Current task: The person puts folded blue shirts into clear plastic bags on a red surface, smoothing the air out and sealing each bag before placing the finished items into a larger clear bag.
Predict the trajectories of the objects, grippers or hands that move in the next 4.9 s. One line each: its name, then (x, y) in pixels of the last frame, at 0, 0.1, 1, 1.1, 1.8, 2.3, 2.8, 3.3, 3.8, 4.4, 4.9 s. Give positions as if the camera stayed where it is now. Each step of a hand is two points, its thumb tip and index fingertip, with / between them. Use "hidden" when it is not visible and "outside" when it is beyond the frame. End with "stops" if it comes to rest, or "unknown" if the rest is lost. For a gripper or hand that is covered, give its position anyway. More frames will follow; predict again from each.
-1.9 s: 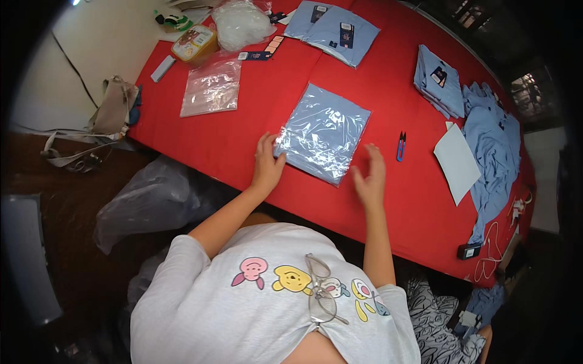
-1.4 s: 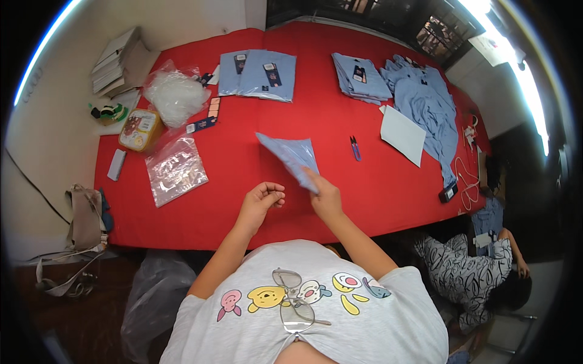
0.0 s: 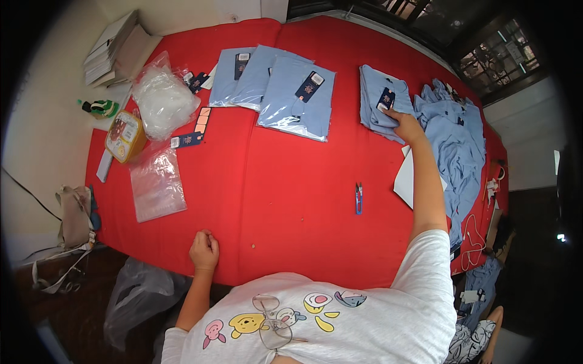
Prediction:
folded blue shirt with tags: (385, 100) (384, 97) (256, 250) (259, 249) (265, 250) (264, 251) (272, 243) stops
clear plastic bag: (157, 182) (157, 182) (157, 182) (157, 182) (157, 182) (157, 182) (157, 182) (158, 182) (179, 212) (189, 225) (210, 199)
left hand: (210, 236)/(209, 235) (210, 237)/(209, 236) (222, 234)/(220, 231) (225, 235)/(224, 234) (241, 256)/(240, 248) (241, 258)/(241, 251) (239, 257)/(239, 250) (175, 214)/(171, 205) (201, 249)/(199, 246) (183, 218)/(177, 198) (186, 207)/(170, 181)
right hand: (398, 129)/(384, 109) (394, 123)/(382, 103) (252, 269)/(257, 256) (286, 255)/(296, 246) (291, 258)/(306, 254) (296, 225)/(295, 223) (306, 250)/(314, 242) (327, 245)/(331, 239) (205, 236)/(196, 219) (209, 276)/(209, 273) (324, 251)/(322, 255)

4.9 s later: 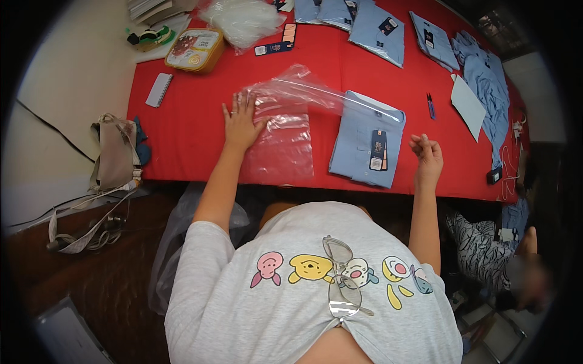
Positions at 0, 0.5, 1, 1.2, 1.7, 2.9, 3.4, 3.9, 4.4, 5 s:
clear plastic bag: (314, 94) (318, 77) (352, 93) (367, 92) (405, 88) (433, 178) (425, 247) (403, 225) (357, 214) (363, 205)
clear plastic bag: (276, 144) (265, 128) (250, 132) (253, 128) (273, 115) (256, 100) stops
left hand: (269, 118)/(252, 92) (284, 109)/(271, 86) (273, 120)/(270, 94) (276, 121)/(277, 95) (278, 133)/(283, 105) (405, 201)/(419, 188) (424, 229)/(431, 195) (401, 200)/(397, 204) (335, 203)/(328, 207) (367, 120)/(367, 107)
right hand: (425, 137)/(421, 142) (357, 104)/(375, 90) (407, 102)/(412, 104) (428, 109)/(430, 109) (471, 97)/(470, 96) (434, 208)/(454, 197) (439, 246)/(433, 246) (414, 233)/(422, 213) (378, 220)/(375, 219) (377, 215)/(375, 213)

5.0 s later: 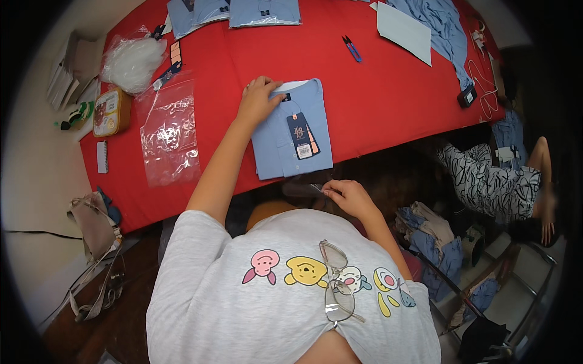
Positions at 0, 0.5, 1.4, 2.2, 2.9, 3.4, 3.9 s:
folded blue shirt with tags: (291, 129) (295, 144) (295, 144) (295, 144) (294, 138) (296, 148) (298, 147)
clear plastic bag: (305, 189) (323, 199) (305, 185) (301, 181) (300, 164) stops
left hand: (282, 96)/(278, 83) (322, 219)/(323, 198) (271, 191)/(267, 190) (264, 158)/(259, 157) (311, 136)/(297, 90) (311, 147)/(311, 104) (285, 161)/(278, 147)
right hand: (327, 192)/(326, 190) (337, 194)/(331, 195) (326, 154)/(325, 149) (328, 141)/(327, 140) (331, 141)/(330, 138) (327, 140)/(327, 137) (324, 136)/(328, 134)

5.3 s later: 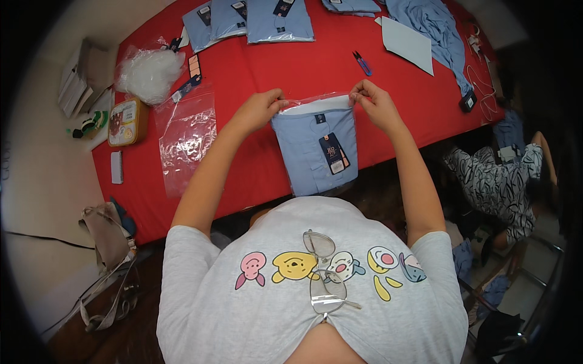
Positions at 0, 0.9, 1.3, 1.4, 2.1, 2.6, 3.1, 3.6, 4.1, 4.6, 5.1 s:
folded blue shirt with tags: (317, 146) (281, 104) stops
clear plastic bag: (317, 144) (285, 119) (285, 117) (285, 115) (286, 117) (286, 117) (288, 119) (286, 120) (286, 115) stops
left hand: (286, 103)/(278, 105) (270, 198)/(267, 191) (283, 147)/(288, 123) (285, 141)/(290, 116) (306, 140)/(306, 112) stops
right hand: (354, 95)/(355, 97) (347, 170)/(339, 165) (304, 179)/(294, 171) (303, 182)/(293, 174) (276, 188)/(276, 184) (279, 189)/(279, 185) (284, 186)/(285, 183) (278, 183)/(279, 178) (280, 201)/(278, 197) (294, 179)/(294, 172) (299, 208)/(293, 204)

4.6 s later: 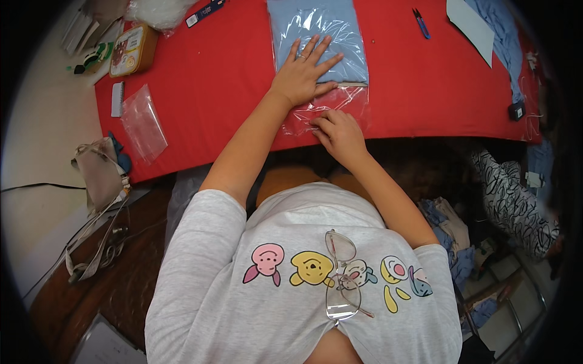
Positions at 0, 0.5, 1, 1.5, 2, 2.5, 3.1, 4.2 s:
folded blue shirt with tags: (319, 40) (319, 40) (319, 40) (319, 40) (319, 40) (319, 40) (317, 55) (313, 52)
clear plastic bag: (321, 56) (322, 57) (321, 59) (320, 58) (318, 60) (316, 72) (316, 57) (311, 57)
right hand: (317, 131)/(319, 124) (315, 165)/(310, 160) (315, 132)/(314, 128) (315, 165)/(310, 161) (363, 159)/(352, 141) (367, 146)/(366, 141) (363, 65)/(363, 64) (325, 69)/(326, 37)

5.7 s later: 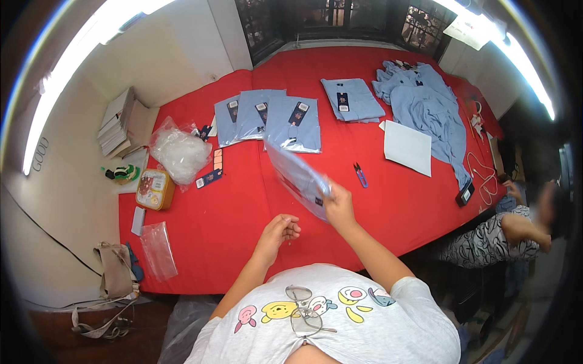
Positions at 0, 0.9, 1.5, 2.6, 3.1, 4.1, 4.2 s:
folded blue shirt with tags: (300, 180) (283, 117) stops
clear plastic bag: (300, 180) (283, 117) stops
clear plastic bag: (159, 251) (159, 251) (159, 251) (199, 250) (220, 259) (250, 224) (268, 230)
folded blue shirt with tags: (352, 99) (349, 99) (332, 163) (314, 236) stops
left hand: (286, 220)/(293, 220) (272, 278)/(273, 275) (268, 261)/(269, 258) (169, 252)/(176, 256) (174, 259)/(178, 256) (269, 274)/(262, 252) (277, 273)/(280, 254)
right hand: (320, 191)/(316, 177) (358, 107)/(361, 114) (333, 177)/(334, 176) (210, 264)/(210, 250) (229, 241)/(231, 253) (263, 278)/(263, 258) (273, 294)/(277, 269)

